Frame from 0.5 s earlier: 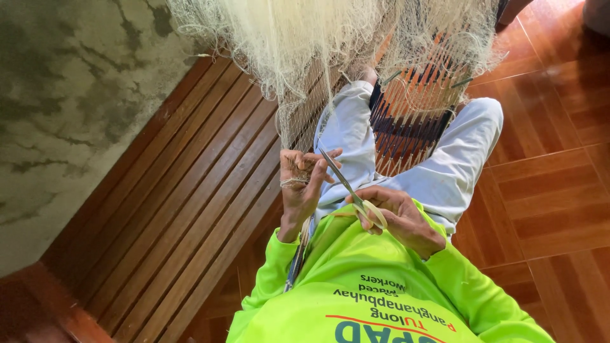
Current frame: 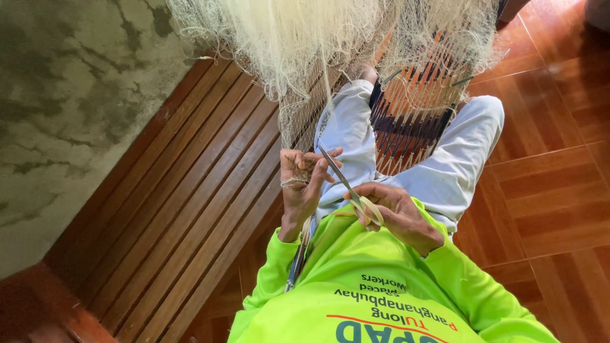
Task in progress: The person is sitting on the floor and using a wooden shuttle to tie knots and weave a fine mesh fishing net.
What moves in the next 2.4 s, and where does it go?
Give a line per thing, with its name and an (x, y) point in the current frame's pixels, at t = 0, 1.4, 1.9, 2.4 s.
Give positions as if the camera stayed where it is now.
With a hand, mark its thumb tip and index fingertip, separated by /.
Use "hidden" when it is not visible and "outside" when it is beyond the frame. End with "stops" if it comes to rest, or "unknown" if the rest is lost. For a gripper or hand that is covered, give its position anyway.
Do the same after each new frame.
left hand: (325, 160)/(308, 165) (307, 150)/(305, 167) (311, 152)/(307, 167) (312, 154)/(307, 169)

